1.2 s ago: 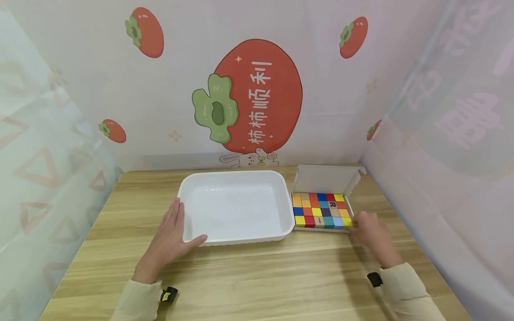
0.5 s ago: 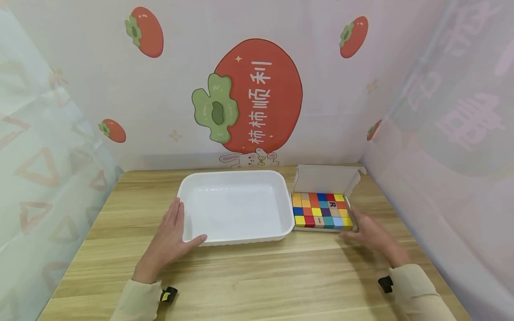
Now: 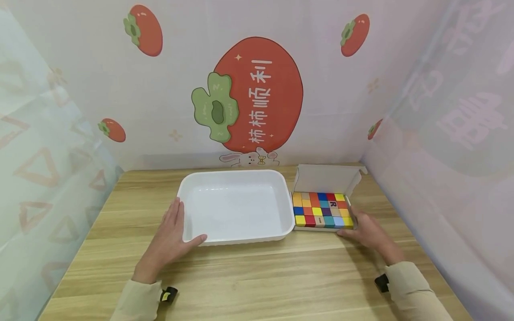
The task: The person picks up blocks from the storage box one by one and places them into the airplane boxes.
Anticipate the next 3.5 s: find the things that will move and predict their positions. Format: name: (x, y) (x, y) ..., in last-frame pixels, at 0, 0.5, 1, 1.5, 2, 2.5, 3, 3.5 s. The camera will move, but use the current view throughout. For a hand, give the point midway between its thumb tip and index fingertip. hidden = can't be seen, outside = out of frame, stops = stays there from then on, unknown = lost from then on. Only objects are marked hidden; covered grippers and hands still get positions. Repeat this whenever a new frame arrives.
open cardboard box of colorful blocks: (324, 203) (325, 203) (325, 198) (325, 192) (325, 184) (323, 178) (322, 173) hidden
right hand: (344, 220) (344, 220) (344, 214) (343, 206) (343, 200) (342, 192) (339, 187) unknown

